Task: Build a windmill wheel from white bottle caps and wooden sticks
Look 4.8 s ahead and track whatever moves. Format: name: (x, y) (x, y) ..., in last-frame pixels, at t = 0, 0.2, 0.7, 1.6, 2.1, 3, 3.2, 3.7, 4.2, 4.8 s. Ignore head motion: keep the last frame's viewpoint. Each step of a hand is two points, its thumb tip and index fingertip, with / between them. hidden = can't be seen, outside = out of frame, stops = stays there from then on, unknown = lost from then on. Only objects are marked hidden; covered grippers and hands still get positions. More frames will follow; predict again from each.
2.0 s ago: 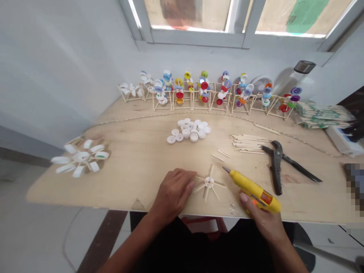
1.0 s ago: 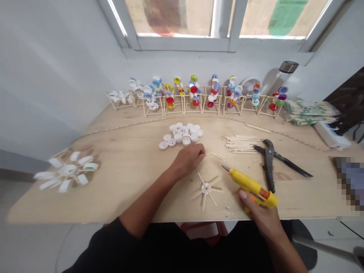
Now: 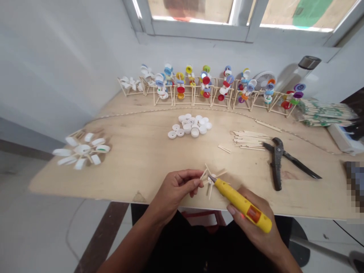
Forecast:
yellow hot glue gun: (242, 203) (239, 206) (237, 204) (242, 202) (269, 203) (253, 189) stops
left hand: (203, 182)/(206, 175) (204, 183)/(207, 178) (204, 183)/(207, 178) (204, 182)/(207, 178) (200, 179)/(205, 175) (201, 178)/(207, 179) (201, 177)/(207, 178) (202, 177)/(207, 178) (204, 179)/(208, 179) (200, 175)/(210, 169)
right hand: (229, 207)/(239, 214) (227, 208)/(235, 212) (229, 204)/(236, 212) (231, 201)/(240, 210) (246, 208)/(245, 207) (238, 193)/(239, 194) (238, 193)/(239, 194) (239, 193)/(239, 194) stops

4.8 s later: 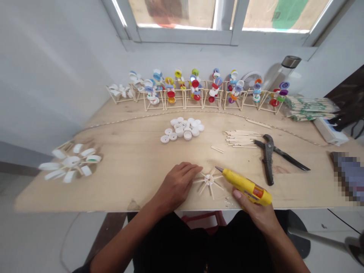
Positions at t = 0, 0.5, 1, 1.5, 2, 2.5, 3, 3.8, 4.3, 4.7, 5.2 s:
yellow hot glue gun: (246, 187) (254, 183) (256, 182) (255, 183) (256, 182) (252, 190) (231, 202) (232, 201) (236, 197) (255, 182) (254, 179)
short wooden stick: (217, 149) (217, 149) (220, 151) (219, 151) (206, 150) (195, 172) (195, 179) (195, 180) (195, 178) (199, 173) (205, 176)
left hand: (194, 177)/(204, 170) (192, 170)/(200, 168) (217, 149)/(216, 152) (216, 149)/(216, 151) (203, 152)/(203, 155) (196, 174)/(199, 167) (197, 179)/(199, 176) (197, 179)/(198, 177) (197, 179)/(197, 177) (193, 177)/(199, 176) (198, 175)/(204, 181)
right hand: (234, 191)/(234, 190) (241, 187)/(240, 183) (243, 184)/(242, 182) (243, 184)/(242, 183) (242, 185)/(242, 182) (236, 193)/(237, 194) (221, 203)/(229, 209) (222, 199)/(232, 208) (224, 196)/(234, 204) (240, 183)/(243, 189) (240, 184)/(241, 184)

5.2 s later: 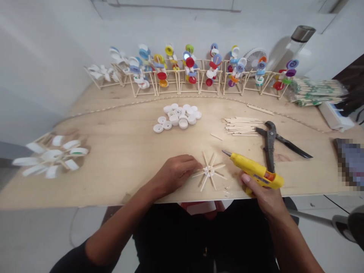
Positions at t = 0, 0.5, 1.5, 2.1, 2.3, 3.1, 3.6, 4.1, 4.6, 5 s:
yellow hot glue gun: (256, 170) (255, 171) (255, 170) (254, 171) (254, 172) (258, 174) (251, 177) (232, 180) (229, 182) (228, 184)
stick wheel with white hub: (209, 171) (209, 171) (209, 171) (209, 171) (209, 171) (209, 172) (195, 167) (194, 167) (192, 171) (193, 170)
left hand: (195, 167)/(202, 172) (197, 167)/(203, 172) (197, 166)/(203, 171) (198, 167)/(202, 172) (197, 167)/(205, 168) (191, 175)/(195, 177) (175, 163)/(181, 163) (178, 174)/(182, 173) (180, 180)/(182, 175) (184, 181)/(187, 184)
right hand: (240, 175)/(242, 174) (239, 176)/(242, 175) (239, 176)/(240, 174) (239, 176)/(238, 170) (239, 176)/(238, 168) (243, 178)/(245, 184) (235, 184)/(236, 181) (224, 188)/(234, 190) (222, 189)/(233, 192) (221, 191)/(232, 194)

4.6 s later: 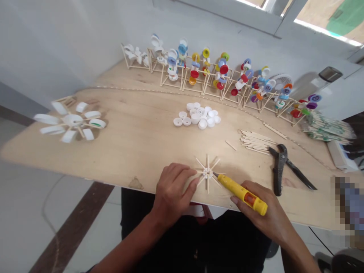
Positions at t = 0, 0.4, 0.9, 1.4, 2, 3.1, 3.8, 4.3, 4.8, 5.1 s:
yellow hot glue gun: (242, 193) (239, 195) (236, 194) (235, 194) (232, 189) (237, 191) (233, 196) (231, 193) (232, 188) (233, 191)
left hand: (195, 179)/(197, 175) (197, 181)/(198, 184) (199, 178)/(201, 180) stops
right hand: (234, 198)/(243, 204) (233, 200)/(242, 205) (229, 201)/(240, 206) (229, 200)/(240, 204) (227, 196)/(240, 201) (233, 195)/(245, 201) (232, 199)/(244, 207) (229, 198)/(241, 204) (230, 192)/(242, 199) (232, 193)/(243, 201)

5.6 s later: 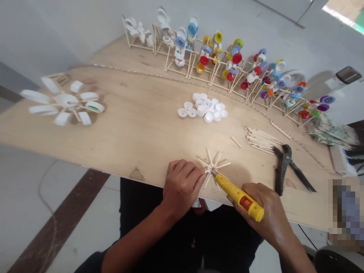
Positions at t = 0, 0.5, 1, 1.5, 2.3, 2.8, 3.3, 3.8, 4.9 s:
yellow hot glue gun: (238, 196) (251, 191) (242, 199) outside (294, 181) (305, 189) stops
long wooden stick: (262, 150) (262, 150) (262, 150) (262, 150) (262, 150) (262, 150) (257, 152) (251, 151) (266, 157)
left hand: (203, 173)/(205, 174) (203, 173)/(205, 174) (203, 173)/(206, 174) (203, 176)/(208, 175) (204, 178)/(206, 176) (204, 178)/(205, 176) (205, 176)/(207, 177) (204, 175)/(206, 176) (183, 115)/(184, 111)
right hand: (235, 198)/(245, 206) (242, 192)/(253, 201) (236, 202)/(242, 206) (334, 209)/(329, 200) (288, 189)/(294, 180) (272, 160)/(267, 158) (264, 154)/(262, 156) (249, 151)/(245, 152) (243, 178)/(239, 173)

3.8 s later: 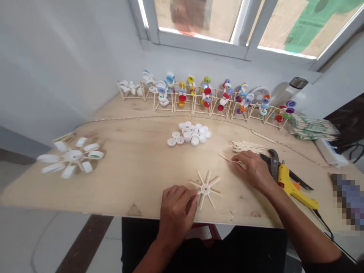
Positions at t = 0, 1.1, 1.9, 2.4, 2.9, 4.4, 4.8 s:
stick wheel with white hub: (205, 189) (205, 189) (205, 189) (205, 189) (205, 189) (196, 197) (193, 196)
long wooden stick: (237, 162) (251, 164) stops
white bottle cap with hole: (171, 142) (171, 141) (205, 188) (206, 188) (205, 189) (204, 199) (200, 199)
left hand: (195, 196)/(199, 196) (171, 144)/(171, 140) (204, 192)/(207, 185) (205, 192)/(208, 184) (205, 194)/(208, 184) (197, 197)/(200, 195) (196, 197)/(199, 196)
right hand: (234, 162)/(233, 164) (233, 190)/(229, 186) (235, 193)/(231, 189) (235, 192)/(232, 189) (235, 193)/(232, 189) (203, 205)/(199, 194) (200, 204)/(197, 195)

